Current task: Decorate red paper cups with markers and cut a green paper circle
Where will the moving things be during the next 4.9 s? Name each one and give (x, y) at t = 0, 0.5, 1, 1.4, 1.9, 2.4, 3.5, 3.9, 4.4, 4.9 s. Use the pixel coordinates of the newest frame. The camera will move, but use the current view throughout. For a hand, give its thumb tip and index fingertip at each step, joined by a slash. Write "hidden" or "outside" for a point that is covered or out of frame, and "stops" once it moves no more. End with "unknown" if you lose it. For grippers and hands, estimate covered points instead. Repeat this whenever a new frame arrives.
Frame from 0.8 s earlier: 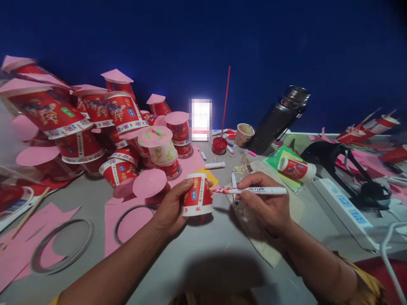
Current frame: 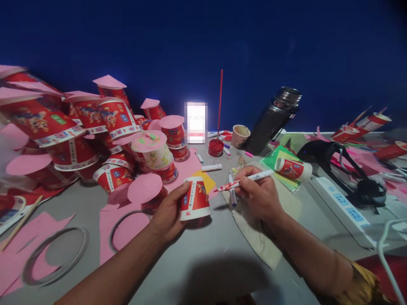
white marker with pink tip: (244, 180) (242, 204) (237, 210) (236, 211) (236, 212) (235, 212) (236, 215) stops
right hand: (237, 177)/(236, 181) (229, 206)/(228, 205) (223, 210)/(223, 213) (223, 210)/(222, 214) (221, 213)/(221, 217) (222, 212)/(221, 216) (223, 213)/(222, 219) (226, 211)/(226, 218) (226, 213)/(225, 219) (224, 214)/(223, 221)

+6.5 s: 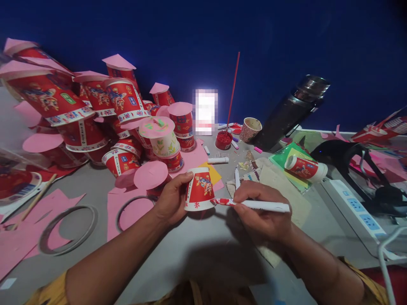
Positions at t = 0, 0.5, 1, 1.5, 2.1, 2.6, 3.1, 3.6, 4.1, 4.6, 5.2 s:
white marker with pink tip: (251, 204) (251, 205) (251, 204) (248, 207) (250, 205) (256, 194) (252, 208) (246, 210) (247, 208) (257, 202) (248, 214)
left hand: (195, 174)/(202, 173) (196, 174)/(203, 172) (196, 174)/(202, 174) (197, 174)/(204, 172) (195, 174)/(202, 174) (197, 173)/(203, 173) (202, 175)/(207, 171) (202, 177)/(208, 168) (204, 179)/(209, 170) (205, 179)/(208, 170) (208, 181)/(208, 172)
right hand: (236, 202)/(234, 208) (235, 204)/(235, 209) (236, 202)/(235, 207) (232, 206)/(233, 213) (234, 204)/(235, 210) (240, 192)/(243, 195) (234, 209)/(236, 212) (230, 210)/(232, 215) (231, 206)/(233, 212) (238, 200)/(241, 204) (230, 210)/(230, 216)

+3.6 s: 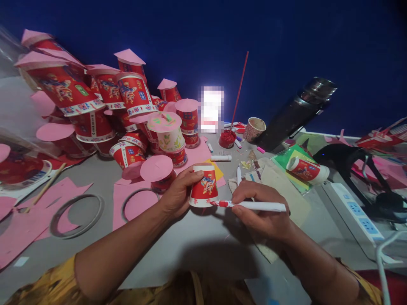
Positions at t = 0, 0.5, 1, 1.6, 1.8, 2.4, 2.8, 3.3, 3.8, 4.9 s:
white marker with pink tip: (248, 205) (249, 203) (259, 198) (250, 208) (251, 207) (259, 200) (257, 201) (263, 196) (258, 207) (254, 209)
left hand: (206, 172)/(212, 164) (209, 174)/(213, 166) (209, 174)/(212, 166) (213, 176)/(212, 168) (213, 176)/(212, 168) (210, 175)/(211, 166) (203, 171)/(207, 168) (195, 172)/(212, 166) (199, 173)/(211, 168) (200, 174)/(209, 168)
right hand: (232, 204)/(235, 209) (233, 201)/(236, 206) (241, 195)/(243, 199) (232, 204)/(233, 210) (234, 204)/(234, 211) (242, 197)/(244, 203) (241, 198)/(242, 205) (247, 194)/(246, 194) (240, 207)/(239, 210) (238, 207)/(237, 212)

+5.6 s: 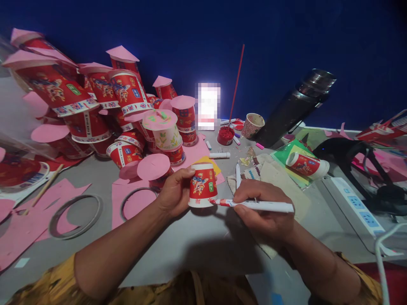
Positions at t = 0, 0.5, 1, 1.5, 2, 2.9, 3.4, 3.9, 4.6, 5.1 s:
white marker with pink tip: (253, 205) (255, 203) (258, 198) (256, 202) (255, 203) (253, 203) (254, 201) (261, 177) (251, 200) (247, 200)
right hand: (235, 202)/(235, 207) (237, 202)/(236, 206) (241, 197)/(242, 201) (238, 201)/(236, 204) (237, 204)/(236, 206) (234, 204)/(235, 208) (237, 202)/(238, 206) (247, 177)/(245, 177) (236, 203)/(235, 207) (233, 203)/(231, 208)

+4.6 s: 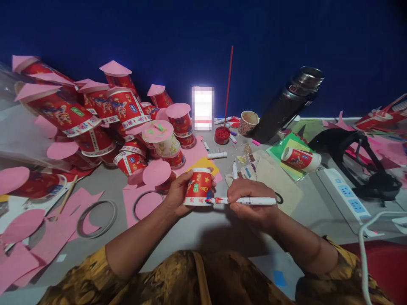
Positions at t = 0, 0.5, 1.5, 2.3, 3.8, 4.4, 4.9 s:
white marker with pink tip: (242, 201) (238, 200) (246, 172) (249, 145) (248, 140) (239, 139) (240, 141)
left hand: (196, 171)/(210, 170) (197, 172)/(211, 170) (199, 174)/(201, 165) (202, 184)/(198, 168) (204, 180)/(197, 168) stops
right hand: (229, 203)/(228, 207) (227, 203)/(225, 208) (242, 170)/(239, 172) (247, 146)/(247, 143) (242, 143)/(244, 143) (230, 140)/(234, 141) (233, 141)/(237, 142)

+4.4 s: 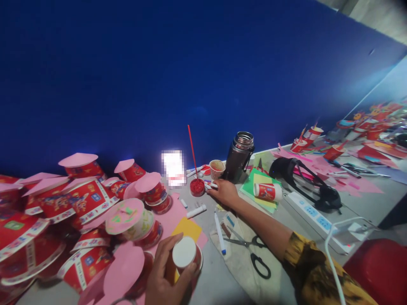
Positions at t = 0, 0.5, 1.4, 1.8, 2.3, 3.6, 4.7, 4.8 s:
red paper cup with white rim: (186, 257) (186, 257) (185, 255) (184, 254) (186, 250) (189, 258) (195, 246) (194, 245)
white marker with blue end: (219, 233) (219, 233) (219, 233) (219, 233) (219, 233) (221, 241) (229, 218) (229, 217)
left hand: (189, 256)/(181, 239) (190, 256)/(181, 239) (188, 256)/(180, 238) (189, 256)/(179, 238) (189, 253)/(181, 232) (186, 252)/(179, 232) (197, 256)/(192, 230) (196, 253)/(189, 228)
right hand: (208, 190)/(213, 189) (211, 190)/(216, 189) (216, 192)/(219, 194) (221, 189)/(219, 189) (222, 190)/(221, 187) (222, 212)/(218, 213) (218, 198)/(222, 198) (217, 198)/(220, 198)

